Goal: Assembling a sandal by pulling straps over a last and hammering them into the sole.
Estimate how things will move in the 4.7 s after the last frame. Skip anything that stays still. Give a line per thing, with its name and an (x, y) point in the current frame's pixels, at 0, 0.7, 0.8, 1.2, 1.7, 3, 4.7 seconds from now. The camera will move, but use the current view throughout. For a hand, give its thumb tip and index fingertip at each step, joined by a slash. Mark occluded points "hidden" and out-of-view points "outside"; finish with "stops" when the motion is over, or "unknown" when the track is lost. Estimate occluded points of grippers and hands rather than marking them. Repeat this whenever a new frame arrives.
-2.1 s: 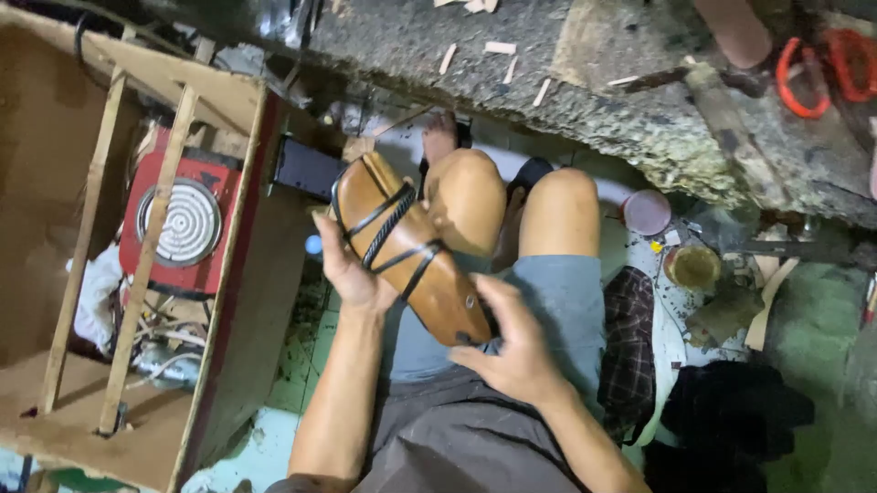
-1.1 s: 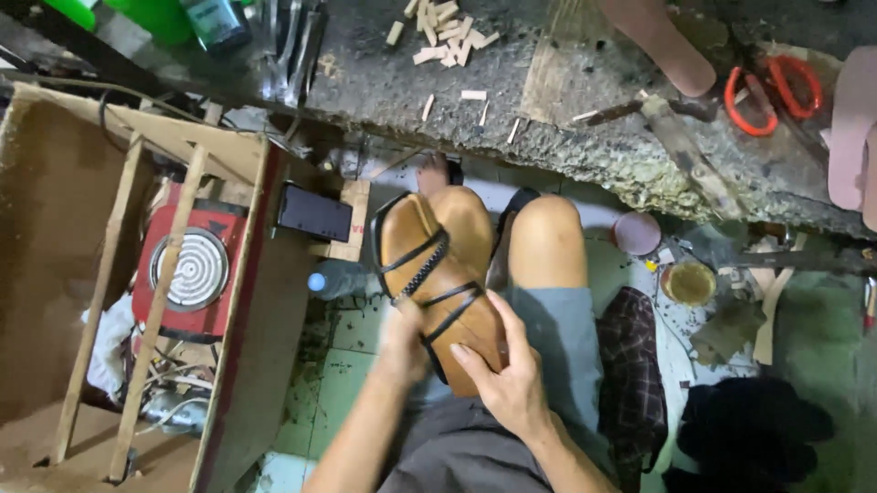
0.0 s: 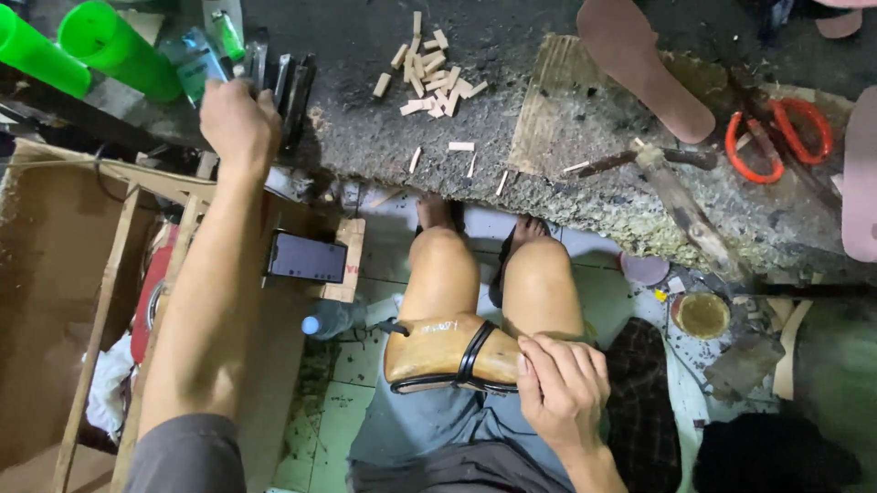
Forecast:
black-strapped sandal on wooden last: (473, 355) (468, 361) (466, 362) (466, 363) (494, 354) (518, 322) (523, 319)
dark metal shank strip: (258, 66) (215, 50) (230, 87) (445, 408) (489, 343) (510, 328) (516, 325)
wooden-handled hammer: (680, 203) (680, 203) (680, 203) (680, 203) (680, 203) (680, 203) outside
left hand: (266, 90)/(255, 91) (218, 85)/(230, 96) (227, 129)/(242, 130) (412, 428)/(406, 443) (407, 366)/(408, 325) (457, 314)/(412, 286) (459, 302)/(423, 281)
right hand: (525, 357)/(522, 341) (524, 358)/(518, 344) (520, 357)/(517, 342) (485, 427)/(492, 411) (536, 361)/(526, 349) (531, 361)/(548, 288) (627, 479)/(603, 472)

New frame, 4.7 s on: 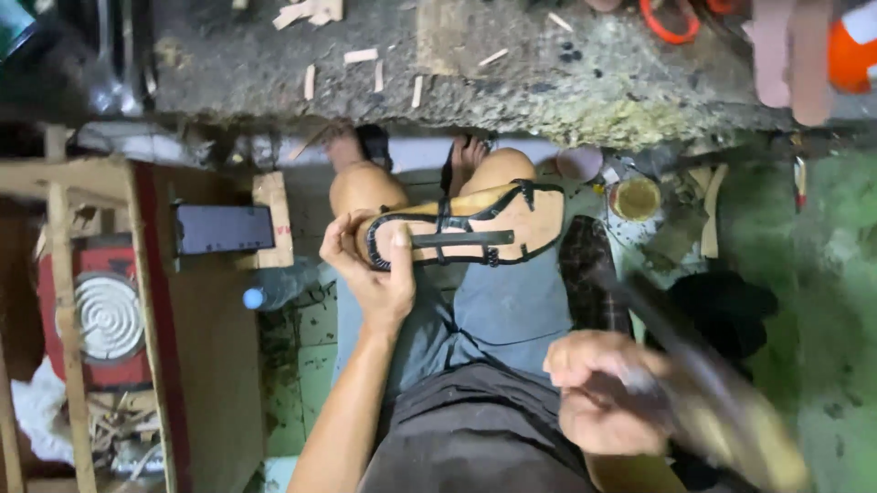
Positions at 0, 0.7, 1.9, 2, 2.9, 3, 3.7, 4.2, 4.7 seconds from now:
black-strapped sandal on wooden last: (463, 230) (452, 225) (445, 243) (443, 246) (406, 236) (407, 241) (457, 233) (471, 221) (477, 229)
dark metal shank strip: (459, 240) (447, 232) (445, 254) (444, 258) (424, 249) (425, 253) (447, 255) (455, 251) (464, 248)
wooden-handled hammer: (699, 404) (752, 393) (549, 83) (563, 43) (578, 70) stops
small beige filler pieces: hidden hidden hidden hidden outside outside (453, 271) (447, 259) (435, 236)
left hand: (395, 231)/(349, 218) (390, 229)/(329, 221) (387, 253)/(327, 243) (388, 254)/(331, 242) (368, 252)/(336, 235) (368, 252)/(336, 235) (400, 255)/(418, 249) (441, 257)/(442, 252) (417, 245)/(426, 241)
right hand: (589, 355)/(567, 356) (630, 371)/(616, 383) (531, 131)/(571, 122) (555, 75)/(590, 60) outside outside (463, 261)/(464, 260) (458, 261)/(458, 251) (453, 64)/(452, 22)

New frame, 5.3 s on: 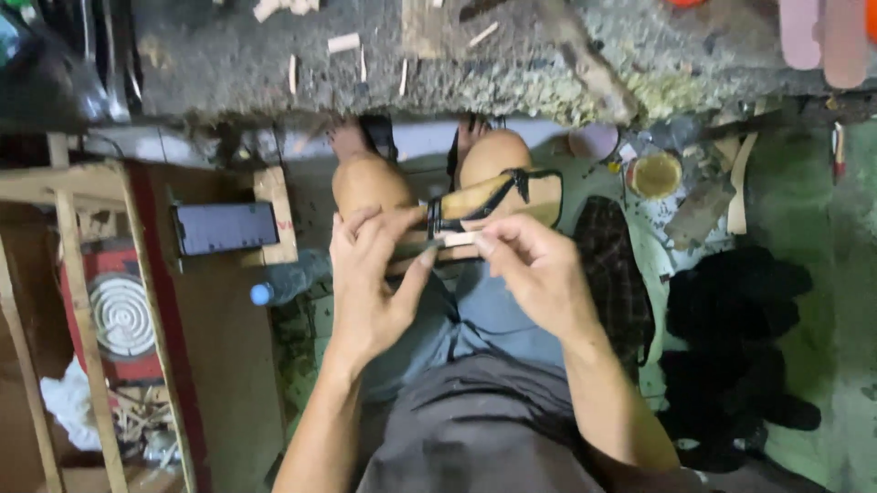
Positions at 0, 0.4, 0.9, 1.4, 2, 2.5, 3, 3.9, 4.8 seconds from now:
black-strapped sandal on wooden last: (463, 214) (467, 218) (464, 220) (458, 220) (432, 221) (439, 226) (429, 229) (426, 224) (460, 216)
dark metal shank strip: (445, 255) (456, 244) (453, 246) (437, 247) (442, 236) (444, 244) (434, 247) (437, 244) (443, 251)
small beige filler pieces: (459, 240) (455, 257) (450, 258) (449, 257) hidden hidden hidden hidden (448, 259)
small beige filler strip: (343, 42) (343, 42) (343, 42) (343, 42) (340, 54) (413, 84) hidden hidden (375, 37)
small beige filler strip: hidden hidden hidden hidden hidden hidden hidden (270, 5) (448, 242)
left hand: (433, 259)/(428, 221) (429, 264)/(429, 230) (435, 263)/(428, 231) (448, 264)/(414, 211) (468, 239)/(400, 207) (463, 247)/(396, 217) (464, 248)/(398, 219) (457, 248)/(391, 217) (428, 243)/(424, 222)
right hand: (480, 248)/(475, 244) (473, 261)/(475, 258) (466, 260)/(470, 261) (474, 250)/(495, 248) (347, 55)/(354, 63) (414, 93)/(408, 87) (286, 12)/(257, 1) (286, 15)/(290, 13) (459, 234)/(462, 232)

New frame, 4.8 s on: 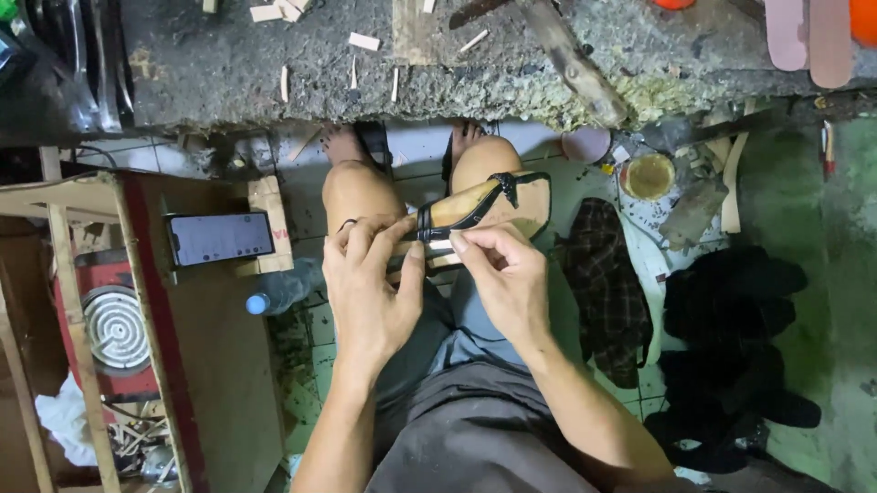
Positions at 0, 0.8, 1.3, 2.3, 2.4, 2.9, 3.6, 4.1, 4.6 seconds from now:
black-strapped sandal on wooden last: (452, 219) (453, 219) (451, 224) (436, 234) (432, 233) (437, 228) (441, 216) (445, 213) (451, 217)
dark metal shank strip: (436, 255) (439, 254) (456, 253) (438, 260) (426, 261) hidden hidden hidden hidden
pink sole: outside outside outside outside (527, 63) (485, 249) (473, 242) (472, 240) (472, 248)
left hand: (420, 247)/(416, 225) (427, 241)/(410, 231) (441, 244)/(389, 238) (396, 254)/(382, 241) (360, 271)/(360, 251) (313, 279)/(366, 243) (311, 277)/(368, 241) (387, 253)/(359, 234) (388, 251)/(333, 219)
right hand: (452, 238)/(455, 235) (464, 241)/(472, 229) (478, 247)/(477, 244) outside (613, 92)/(591, 78) (472, 279)/(473, 259) (446, 270)/(453, 263) (450, 273)/(454, 269) (543, 242)/(548, 255)

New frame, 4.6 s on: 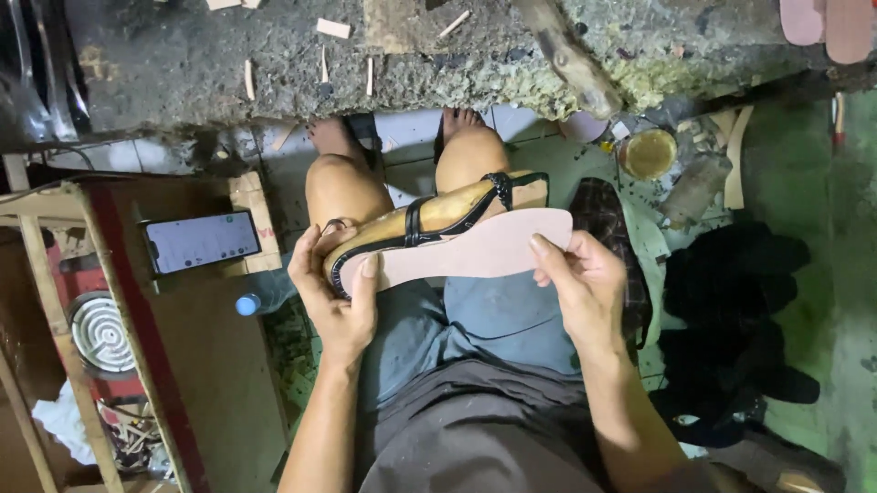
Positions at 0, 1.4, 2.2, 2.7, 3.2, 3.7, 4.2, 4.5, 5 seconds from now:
black-strapped sandal on wooden last: (436, 219) (425, 282) (397, 292) (415, 275) (411, 269) (412, 257) (408, 249) (393, 237) (404, 229)
pink sole: (459, 252) (438, 346) (369, 300) (411, 283) (405, 275) (421, 294) (412, 284) (402, 265) (408, 242)
left hand: (371, 257)/(309, 227) (417, 320)/(399, 268) (396, 386)/(343, 346) (410, 307)/(383, 268) (402, 297)/(379, 264) (400, 308)/(388, 254) (387, 289)/(372, 254) (374, 266)/(357, 231) (402, 266)/(379, 212)
right hand: (534, 242)/(541, 255) (454, 345)/(455, 279) (427, 296)/(429, 252) (424, 310)/(441, 254) (408, 273)/(440, 255) (429, 299)/(439, 230) (446, 261)/(440, 227) (461, 233)/(446, 205) (427, 251)/(438, 188)

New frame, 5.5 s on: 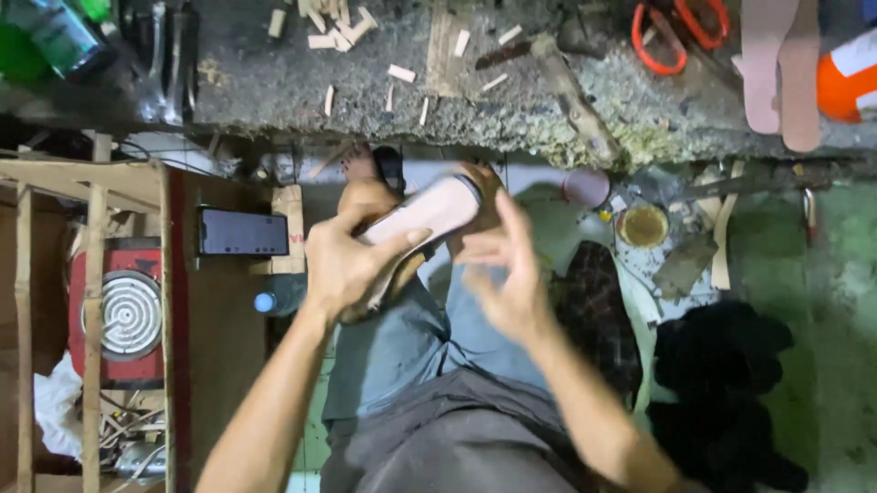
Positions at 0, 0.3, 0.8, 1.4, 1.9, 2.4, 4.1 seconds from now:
black-strapped sandal on wooden last: (418, 240) (385, 235) (410, 253) (404, 250) (427, 257) (435, 255) (475, 270)
wooden-handled hammer: (575, 99) (575, 99) (575, 99) (575, 99) (575, 99) (575, 99) (590, 311)
pink sole: (418, 222) (376, 269) (411, 288) (406, 284) (446, 278) (457, 280) (472, 285)
left hand: (419, 234)/(392, 204) (385, 283)/(320, 223) (412, 302)/(389, 238) (410, 293)/(385, 237) (446, 300)/(447, 218) (482, 279)/(480, 228) (521, 295)/(537, 226)
right hand: (458, 272)/(495, 199) (445, 316)/(443, 257) (416, 299)/(424, 216) (413, 282)/(421, 223) (462, 277)/(467, 223) (483, 269)/(487, 227) (543, 304)/(547, 281)

